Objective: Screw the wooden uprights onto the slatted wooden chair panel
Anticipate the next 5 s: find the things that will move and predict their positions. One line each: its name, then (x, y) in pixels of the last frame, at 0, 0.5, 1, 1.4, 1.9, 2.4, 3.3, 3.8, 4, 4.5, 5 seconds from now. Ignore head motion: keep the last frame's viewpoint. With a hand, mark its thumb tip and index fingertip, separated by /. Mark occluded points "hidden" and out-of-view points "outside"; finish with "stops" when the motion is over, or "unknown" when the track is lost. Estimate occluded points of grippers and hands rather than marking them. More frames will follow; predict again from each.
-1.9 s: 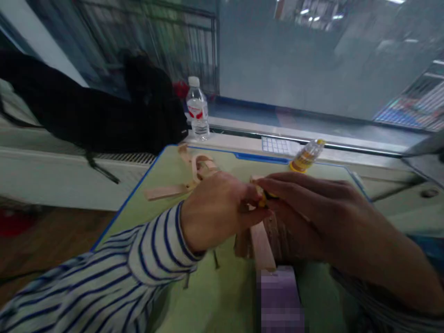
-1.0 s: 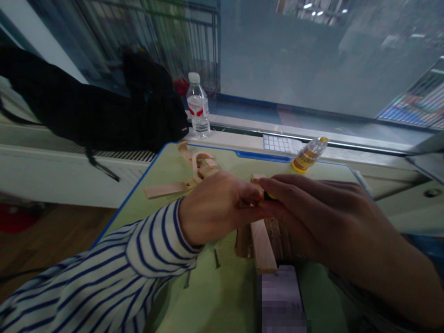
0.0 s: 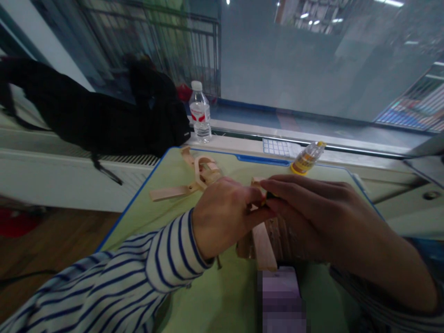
right hand: (278, 212)/(260, 190) (273, 213)/(260, 191) (272, 216)/(261, 191) (272, 208)/(258, 181) (272, 211)/(255, 197) (274, 204)/(260, 191) (269, 204)/(259, 189) (275, 208)/(257, 190) (277, 209)/(258, 199) (273, 206)/(260, 192) (271, 205)/(258, 175)

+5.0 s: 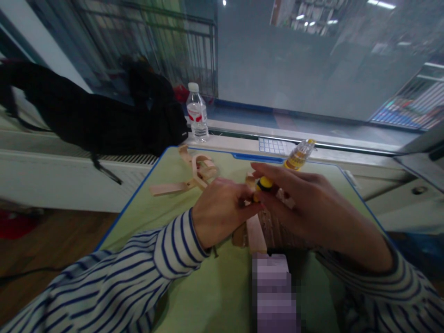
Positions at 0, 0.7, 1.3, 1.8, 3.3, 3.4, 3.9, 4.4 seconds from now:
right hand: (260, 196)/(250, 169) (265, 199)/(253, 186) (257, 195)/(247, 180) (261, 195)/(249, 182) (257, 199)/(250, 184) (257, 199)/(250, 185) (257, 194)/(250, 176) (260, 193)/(247, 180)

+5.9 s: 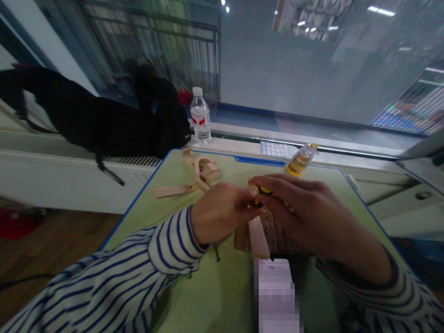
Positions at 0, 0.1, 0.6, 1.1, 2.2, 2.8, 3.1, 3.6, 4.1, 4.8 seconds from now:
right hand: (264, 201)/(251, 184) (264, 201)/(252, 186) (261, 199)/(253, 187) (269, 198)/(251, 184) (268, 198)/(254, 175) (266, 199)/(254, 185) (263, 198)/(255, 186) (267, 197)/(252, 184) (263, 197)/(256, 186) (270, 197)/(251, 182)

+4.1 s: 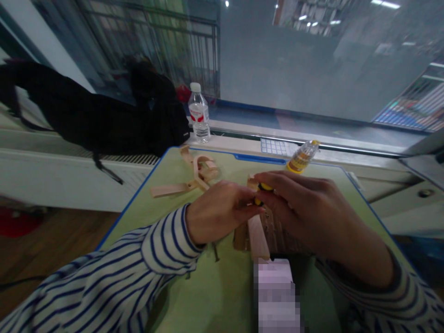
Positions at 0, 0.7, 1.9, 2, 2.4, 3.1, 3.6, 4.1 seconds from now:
left hand: (264, 208)/(264, 215) (268, 205)/(256, 212) (269, 207)/(257, 211) (268, 207)/(257, 211) (263, 209)/(258, 216) (263, 209)/(267, 210) stops
right hand: (263, 196)/(256, 185) (270, 197)/(250, 181) (270, 195)/(252, 176) (270, 196)/(252, 187) (263, 198)/(252, 190) (261, 197)/(254, 186) (262, 196)/(256, 182) (262, 197)/(258, 186)

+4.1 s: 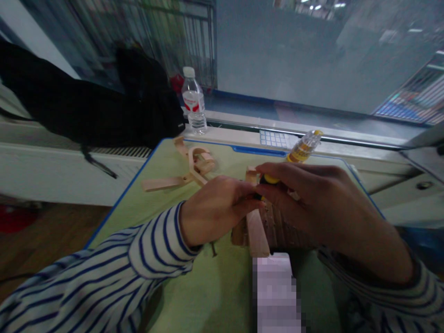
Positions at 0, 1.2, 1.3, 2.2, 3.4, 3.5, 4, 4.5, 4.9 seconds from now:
yellow and black screwdriver: (269, 180) (377, 247) (363, 256) (337, 226) (348, 227) stops
slatted wooden chair panel: (276, 225) (276, 225) (286, 219) (279, 204) (263, 214) stops
left hand: (263, 201)/(269, 205) (237, 251)/(238, 208) (238, 255)/(239, 212) (236, 228)/(238, 204) (169, 203)/(174, 197) (166, 201)/(171, 193) (167, 184)/(171, 182) (171, 186)/(177, 183) (148, 171)/(157, 162)
right hand: (261, 190)/(257, 179) (352, 191)/(327, 185) (335, 207)/(319, 203) (318, 198)/(316, 195) (297, 192)/(291, 190) (288, 190)/(283, 188) (216, 191)/(223, 191) unknown

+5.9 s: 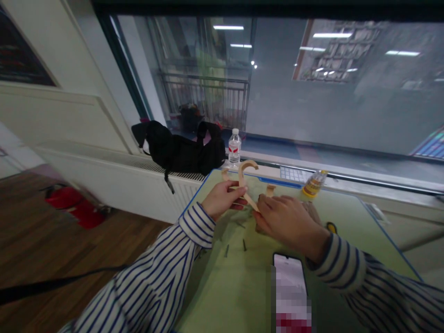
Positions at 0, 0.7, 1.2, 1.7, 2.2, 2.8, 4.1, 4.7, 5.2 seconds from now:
curved wooden upright with holes: (242, 183) (276, 193) (291, 203) (314, 183) (316, 178) (312, 179) (316, 179) (311, 180) (302, 168)
left hand: (250, 189)/(249, 188) (278, 201)/(280, 202) (295, 209)/(296, 203) (303, 189)/(301, 186) (300, 182)/(304, 181) (303, 182)/(309, 184) (308, 187)/(316, 194) (310, 197)/(301, 188) (300, 182)/(302, 180)
right hand: (257, 213)/(260, 214) (291, 188)/(290, 171) (306, 186)/(296, 170) (345, 184)/(341, 165) (347, 177)/(343, 163) (340, 174)/(337, 160) (346, 180)/(344, 158) (331, 173)/(331, 157) (322, 172)/(324, 156)

